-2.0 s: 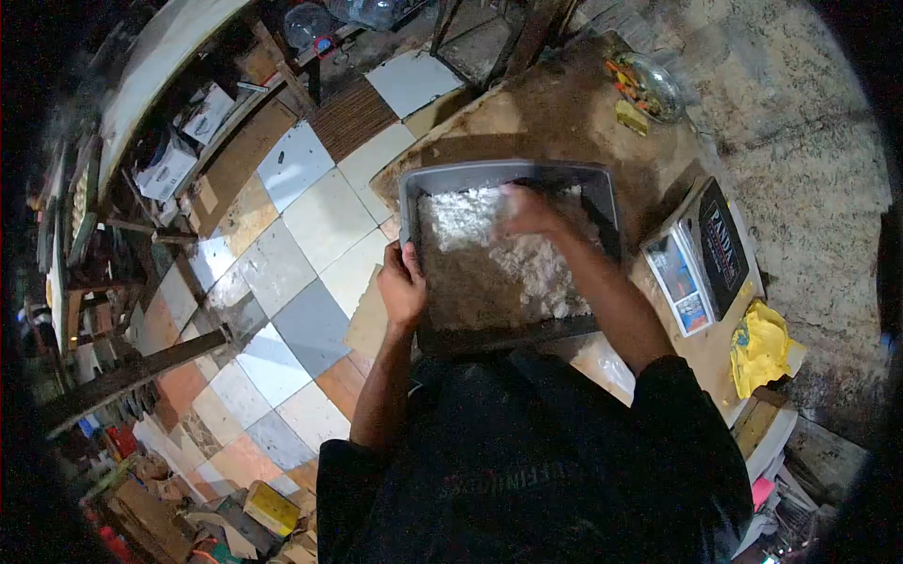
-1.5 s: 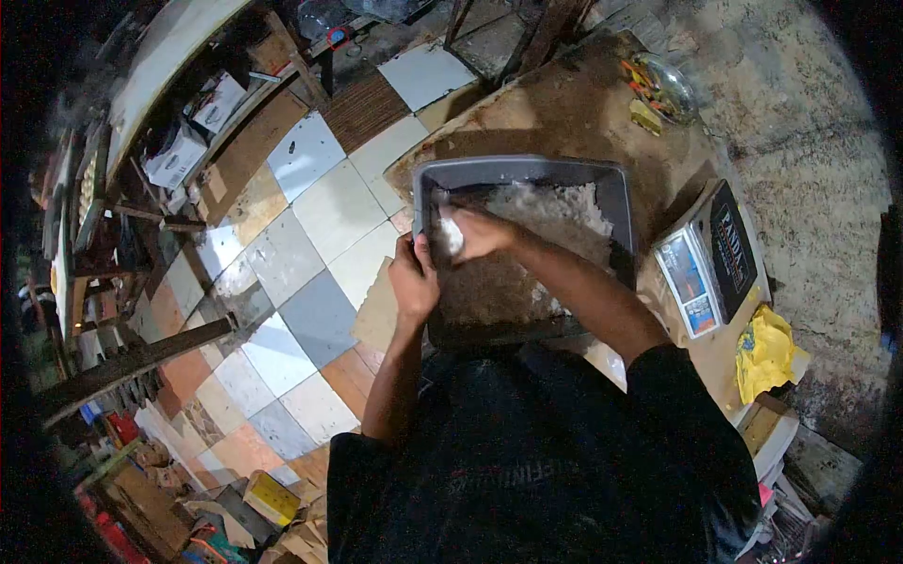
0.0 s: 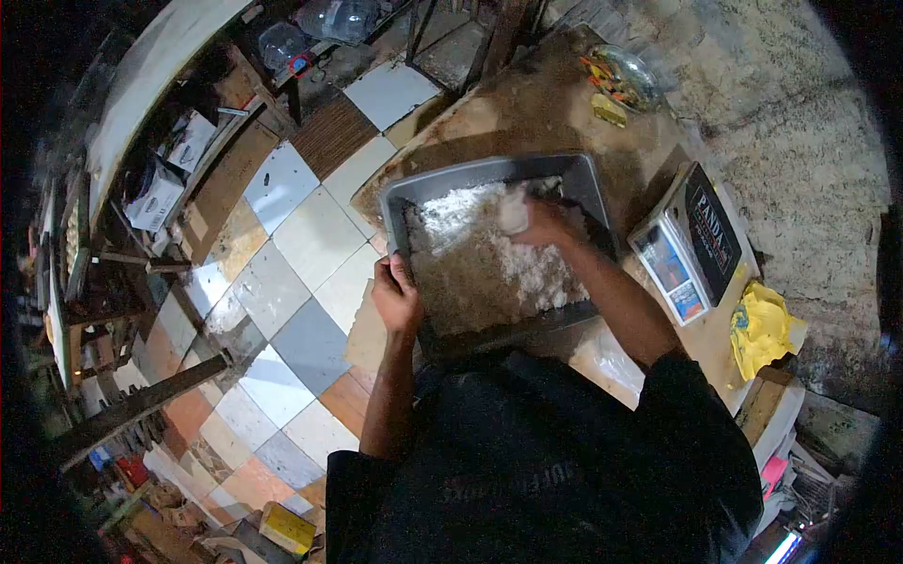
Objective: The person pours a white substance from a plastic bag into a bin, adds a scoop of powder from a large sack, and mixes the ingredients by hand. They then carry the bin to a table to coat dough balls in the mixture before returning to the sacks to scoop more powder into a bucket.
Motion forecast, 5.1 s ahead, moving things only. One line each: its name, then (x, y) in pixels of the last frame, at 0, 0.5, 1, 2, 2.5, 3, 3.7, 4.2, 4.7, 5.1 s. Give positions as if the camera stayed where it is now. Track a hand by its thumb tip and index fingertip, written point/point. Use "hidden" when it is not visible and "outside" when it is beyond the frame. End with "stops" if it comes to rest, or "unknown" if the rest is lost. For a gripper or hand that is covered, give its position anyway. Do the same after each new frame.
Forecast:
gray plastic bin: (501, 251) (501, 252) (501, 253) (498, 245) (494, 252) (491, 252) (485, 245) (480, 246) (474, 248) (483, 246)
left hand: (397, 254)/(400, 262) (397, 255)/(401, 262) (396, 254)/(398, 261) (388, 207)/(386, 213) (388, 209)/(386, 216) (388, 219)/(381, 221) (376, 249)/(370, 241) (383, 220)/(376, 210) (381, 231)/(345, 224) (427, 272)/(392, 248)
right hand: (509, 215)/(534, 181) (526, 250)/(543, 200) (533, 259)/(529, 213) (488, 258)/(478, 209) (486, 272)/(464, 232) (479, 267)/(451, 240) (449, 271)/(424, 244) (464, 254)/(434, 230) (450, 240)/(436, 226) (450, 246)/(440, 233)

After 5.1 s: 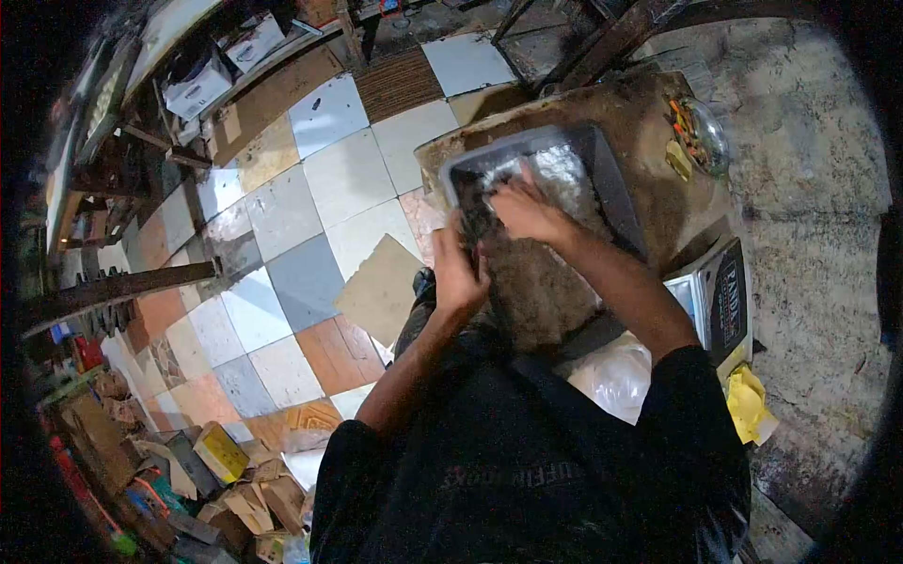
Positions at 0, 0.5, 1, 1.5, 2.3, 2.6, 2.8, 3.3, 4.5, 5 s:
left hand: (479, 248)/(453, 213) (478, 246)/(466, 212) (469, 211)/(466, 180) stops
right hand: (502, 231)/(496, 214) (533, 257)/(510, 222) (515, 248)/(501, 214) (517, 254)/(503, 233) (549, 259)/(526, 222) (521, 268)/(499, 222) (531, 234)/(524, 191) (513, 248)/(504, 219) (498, 289)/(505, 274) (521, 309)/(523, 304)

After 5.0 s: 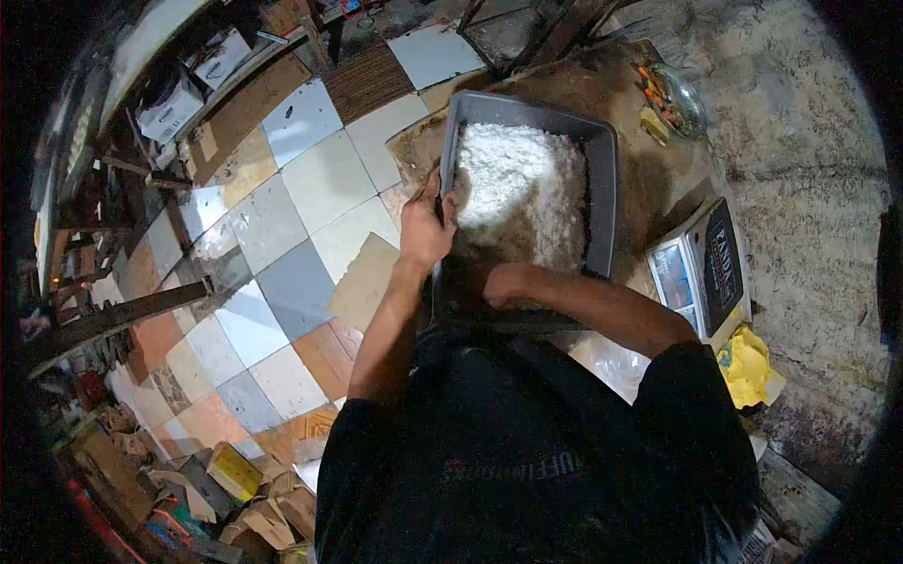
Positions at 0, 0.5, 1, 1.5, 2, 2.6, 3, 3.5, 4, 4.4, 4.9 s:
gray plastic bin: (528, 211) (526, 211) (529, 210) (530, 214) (529, 215) (529, 216) (536, 208) (541, 210) (536, 238) stops
left hand: (448, 194)/(439, 163) (449, 190)/(439, 167) (449, 192)/(440, 167) (453, 191)/(442, 171) (450, 191)/(442, 167) (443, 196)/(434, 177) (474, 239)/(452, 227) (436, 175)/(409, 147) (440, 261)/(424, 254) (442, 213)/(435, 214) (441, 211)/(433, 206)
right hand: (508, 288)/(510, 283) (530, 282)/(523, 257) (520, 238)/(508, 208) (518, 228)/(510, 195) (495, 232)/(488, 192) (527, 266)/(510, 238) (521, 245)/(517, 213) (522, 225)/(522, 197) (504, 221)/(491, 179) (533, 247)/(533, 200) (562, 214)/(585, 191)

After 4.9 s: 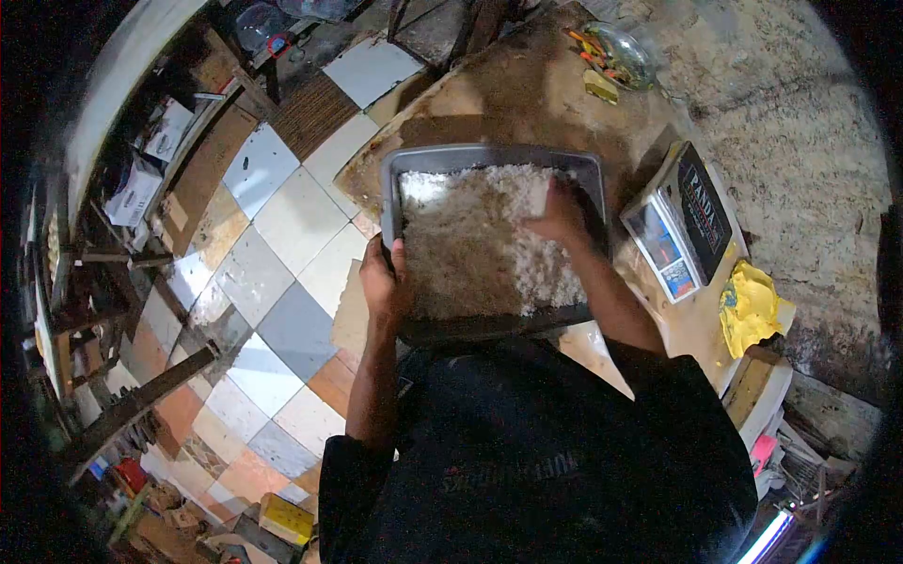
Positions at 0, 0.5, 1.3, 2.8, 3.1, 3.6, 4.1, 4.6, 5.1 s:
gray plastic bin: (497, 244) (502, 244) (502, 243) (498, 236) (500, 233) (504, 227) (488, 221) (486, 226) (470, 228)
left hand: (398, 238)/(390, 234) (398, 238)/(391, 234) (398, 239)/(391, 234) (398, 232)/(390, 226) (396, 230)/(389, 224) (396, 219)/(387, 212) (399, 212)/(380, 209) (379, 254)/(367, 229) (386, 249)/(349, 243)
right hand: (525, 203)/(543, 173) (501, 217)/(515, 179) (493, 240)/(508, 187) (436, 230)/(420, 188) (459, 261)/(427, 241) (466, 248)/(434, 227) (415, 215)/(408, 223) (405, 249)/(411, 252) (445, 231)/(406, 209)

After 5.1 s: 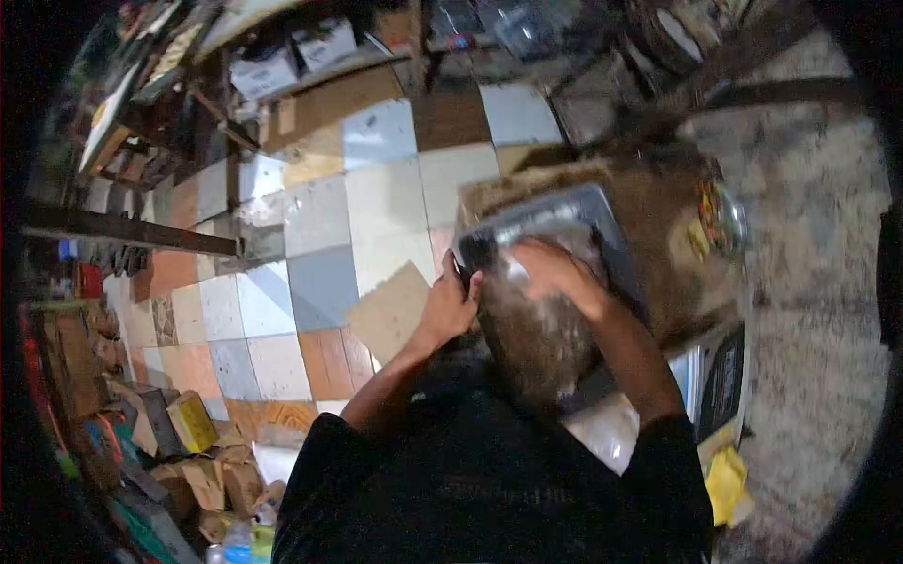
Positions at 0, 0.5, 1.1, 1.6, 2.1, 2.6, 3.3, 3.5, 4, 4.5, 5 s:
left hand: (478, 271)/(448, 247) (495, 245)/(482, 225) (497, 224)/(495, 207) (497, 224)/(492, 206) (500, 221)/(494, 206) (502, 225)/(497, 205) (497, 224)/(488, 196) (497, 226)/(489, 200) (498, 228)/(490, 205) (500, 229)/(498, 213) (503, 226)/(497, 200)
right hand: (525, 287)/(506, 251) (540, 289)/(527, 248) (534, 319)/(520, 296) (538, 340)/(529, 313) (543, 335)/(550, 325) (527, 351)/(538, 340) (500, 343)/(493, 317) (520, 277)/(518, 250) (526, 350)/(526, 344) (533, 371)/(539, 365) (548, 337)/(548, 326)

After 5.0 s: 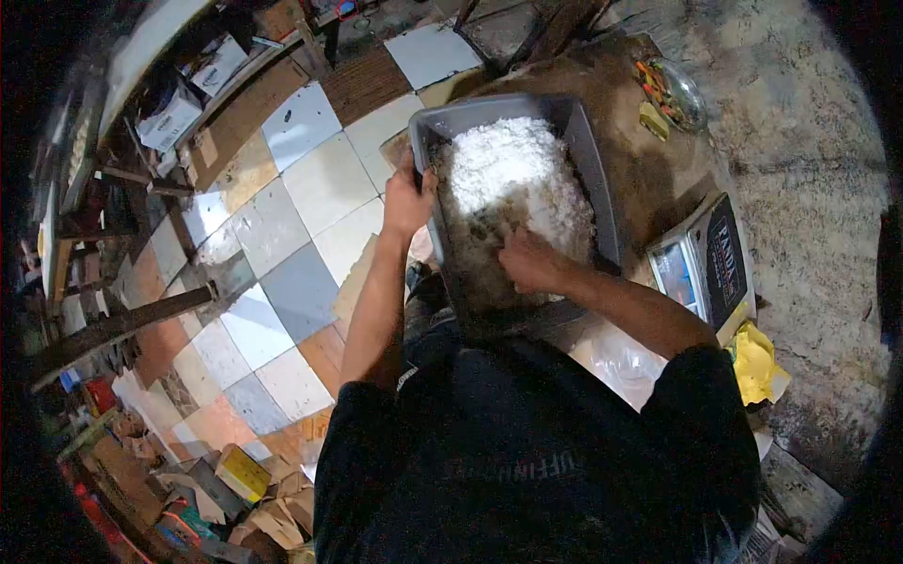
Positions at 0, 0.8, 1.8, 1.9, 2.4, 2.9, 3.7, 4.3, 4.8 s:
left hand: (432, 167)/(419, 144) (432, 165)/(419, 145) (429, 169)/(417, 145) (428, 169)/(416, 145) (432, 167)/(416, 144) (430, 166)/(419, 140) (431, 167)/(423, 144) (431, 166)/(422, 141) (442, 190)/(421, 164)
right hand: (524, 264)/(521, 253) (543, 216)/(538, 176) (468, 196)/(467, 155) (477, 202)/(467, 168) (532, 180)/(541, 136) (478, 177)/(491, 128) (527, 207)/(520, 160) (526, 204)/(530, 169) (518, 228)/(516, 182)

